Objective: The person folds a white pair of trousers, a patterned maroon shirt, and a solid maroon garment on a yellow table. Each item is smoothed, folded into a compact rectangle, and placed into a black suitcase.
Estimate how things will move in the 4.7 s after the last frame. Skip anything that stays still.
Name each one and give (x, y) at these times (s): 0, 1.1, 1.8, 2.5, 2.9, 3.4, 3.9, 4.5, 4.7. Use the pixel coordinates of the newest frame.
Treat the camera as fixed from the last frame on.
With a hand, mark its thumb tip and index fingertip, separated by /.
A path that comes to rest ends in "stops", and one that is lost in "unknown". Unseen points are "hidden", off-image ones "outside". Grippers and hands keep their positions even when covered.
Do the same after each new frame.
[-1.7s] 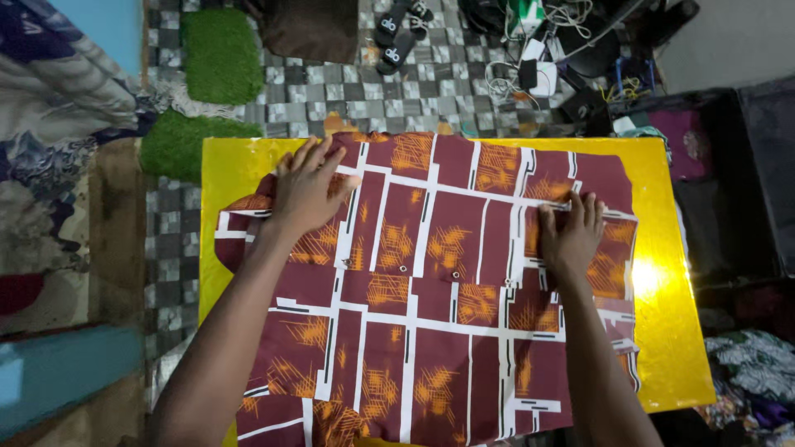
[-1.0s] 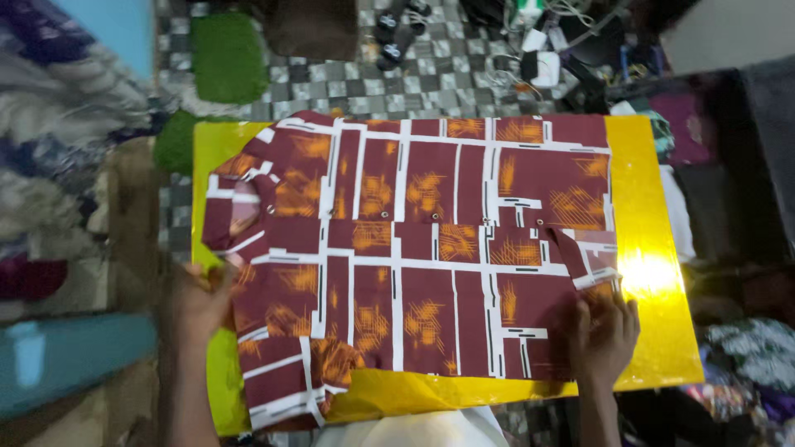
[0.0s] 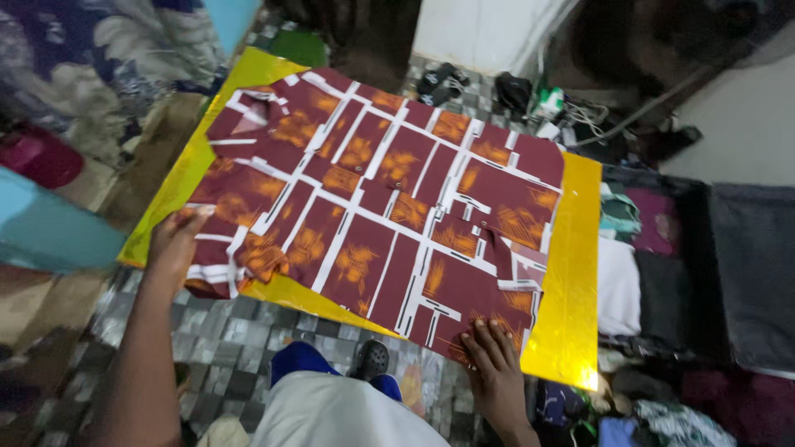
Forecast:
maroon patterned shirt: (379, 205) (370, 262) (375, 221) (380, 220) (380, 214) (383, 223) (385, 226) (371, 227) (376, 220)
left hand: (206, 214)/(204, 221) (161, 49)/(176, 54) (296, 117)/(292, 109) (299, 161)/(286, 136) (294, 147)/(278, 127) (223, 227)/(214, 227) (224, 207)/(228, 190) (246, 234)/(237, 202) (243, 249)/(230, 218)
right hand: (473, 368)/(468, 336) (626, 209)/(626, 207) (486, 162)/(505, 147) (481, 201)/(503, 187) (489, 207)/(504, 194) (504, 316)/(518, 304) (488, 338)/(508, 326) (471, 362)/(492, 349) (471, 382)/(487, 366)

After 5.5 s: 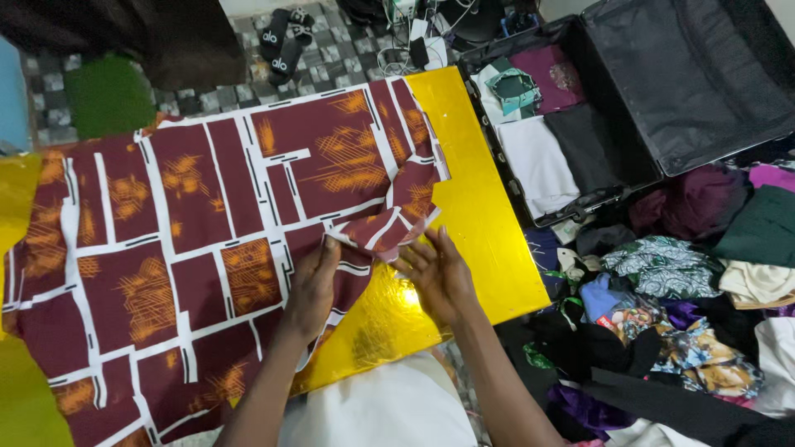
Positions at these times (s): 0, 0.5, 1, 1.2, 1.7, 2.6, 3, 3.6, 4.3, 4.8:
maroon patterned shirt: (224, 261) (230, 257) (252, 243) (251, 241) (241, 251) (241, 242) (249, 252) (244, 239) (207, 253) (214, 214)
left hand: (335, 244)/(363, 244) (401, 286)/(405, 258) (450, 163)/(439, 155) (439, 152)/(433, 151) (419, 159)/(421, 153) (302, 246)/(285, 220) (144, 393)/(92, 371) (134, 419)/(137, 405) outside outside
right hand: (444, 235)/(423, 235) (450, 189)/(455, 183) (452, 187)/(462, 176) (453, 186)/(461, 175) (451, 183)/(454, 169) (428, 234)/(432, 212) (409, 318)/(413, 278) (424, 327)/(424, 313) (416, 311)/(420, 300) (400, 208)/(404, 199)

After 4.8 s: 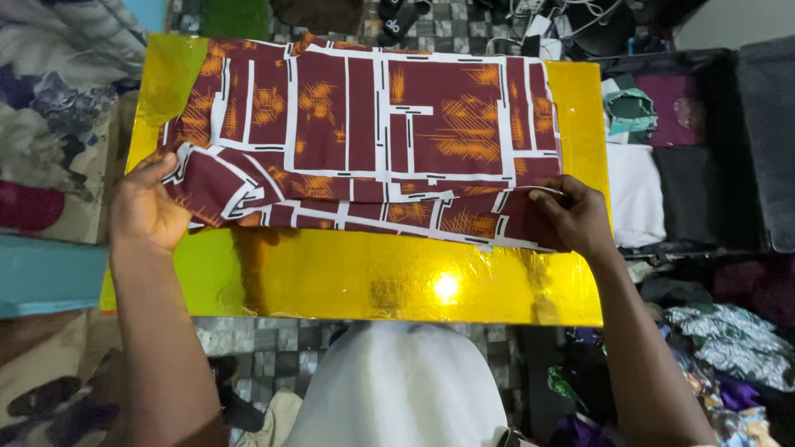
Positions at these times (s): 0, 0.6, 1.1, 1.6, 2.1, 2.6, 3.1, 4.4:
maroon patterned shirt: (366, 149) (370, 146) (368, 151) (363, 159) (368, 165) (378, 156) (378, 156) (339, 152)
left hand: (171, 159)/(170, 141) (122, 193)/(126, 179) (183, 202)/(168, 193) (198, 217)/(198, 215) (200, 236)/(196, 224) (327, 231)/(317, 194) (330, 251)/(319, 198) (318, 235)/(305, 228)
right hand: (535, 197)/(539, 190) (536, 173)/(538, 160) (521, 183)/(519, 181) (416, 236)/(408, 221) (427, 268)/(426, 242) (515, 203)/(548, 182) (534, 224)/(567, 207) (341, 172)/(326, 177)

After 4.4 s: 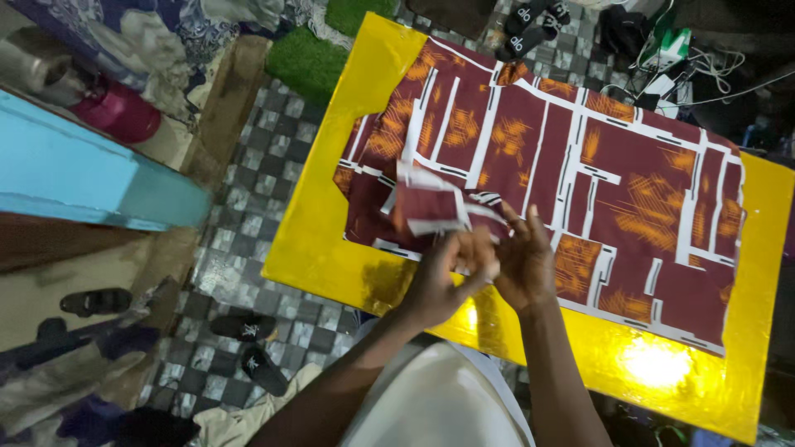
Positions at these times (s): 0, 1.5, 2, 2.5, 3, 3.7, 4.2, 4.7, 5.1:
maroon patterned shirt: (540, 192) (548, 192) (547, 188) (530, 204) (545, 202) (533, 212) (533, 188) (537, 217) (525, 215)
left hand: (496, 271)/(476, 257) (391, 216)/(385, 203) (488, 260)/(486, 200) (470, 261)/(455, 207) (436, 199)/(403, 154) (437, 33)/(422, 23) (421, 10)/(419, 13) (400, 120)/(399, 112) (391, 170)/(392, 145)
right hand: (532, 212)/(498, 206) (499, 254)/(515, 221) (644, 259)/(676, 248) (645, 300)/(677, 293) (661, 266)/(685, 253) (679, 154)/(689, 131) (715, 187)/(712, 182) (696, 245)/(698, 230) (686, 256)/(687, 241)

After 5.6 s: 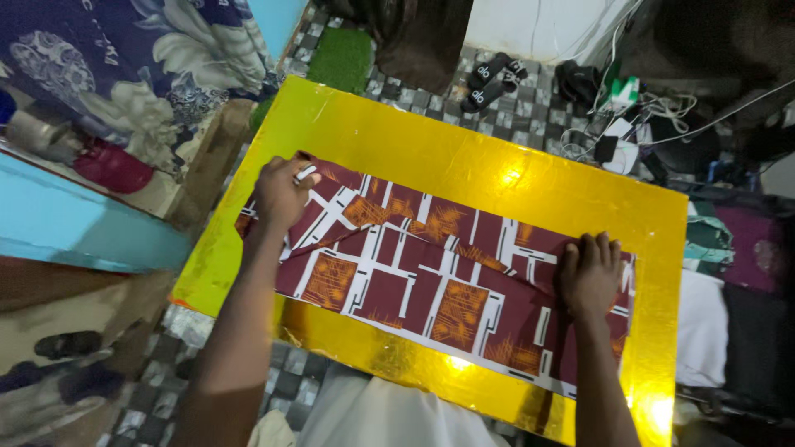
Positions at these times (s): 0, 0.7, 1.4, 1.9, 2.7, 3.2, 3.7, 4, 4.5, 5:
maroon patterned shirt: (441, 271) (445, 267) (416, 272) (403, 269) (401, 267) (413, 273) (423, 275) (424, 278) (419, 277) (452, 300)
left hand: (318, 177)/(307, 164) (374, 289)/(366, 263) (319, 184)/(323, 172) (375, 256)/(391, 229) (304, 172)/(304, 167) (305, 170)/(309, 164) (335, 200)/(337, 178) (357, 220)/(359, 202) (391, 263)/(394, 223) (439, 300)/(435, 256)
right hand: (569, 246)/(584, 235) (392, 305)/(407, 241) (314, 318)/(322, 296) (299, 303)/(303, 289) (404, 242)/(427, 221) (441, 218)/(461, 198) (441, 229)/(468, 208) (452, 244)/(467, 231) (592, 298)/(643, 307) (642, 326)/(649, 342)

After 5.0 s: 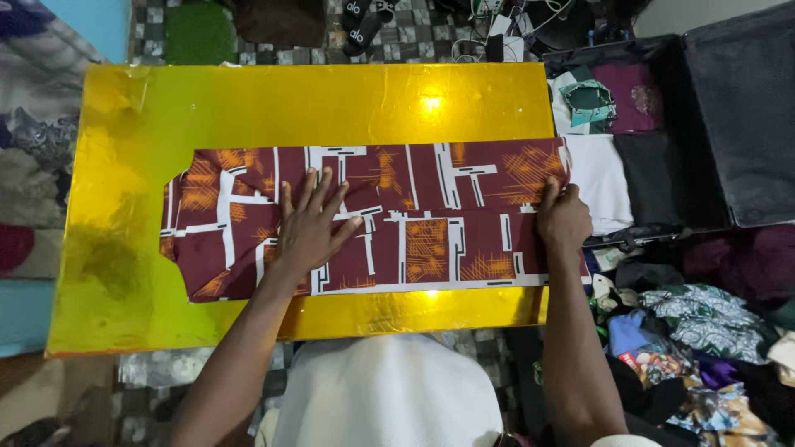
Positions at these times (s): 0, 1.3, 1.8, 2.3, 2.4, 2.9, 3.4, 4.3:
maroon patterned shirt: (376, 221) (312, 204) (302, 195) (307, 193) (305, 194) (313, 198) (326, 204) (313, 193)
left hand: (358, 222)/(345, 185) (257, 169)/(275, 159) (266, 171)/(251, 158) (246, 142)/(241, 129) (236, 139)/(231, 124) (258, 184)/(238, 174) (261, 128)/(250, 134) (266, 177)/(256, 173)
right hand: (551, 181)/(564, 194) (391, 140)/(391, 126) (256, 210)/(265, 190) (252, 240)/(245, 218) (234, 255)/(224, 233) (372, 177)/(378, 169) (377, 133)/(375, 126) (289, 178)/(290, 169)

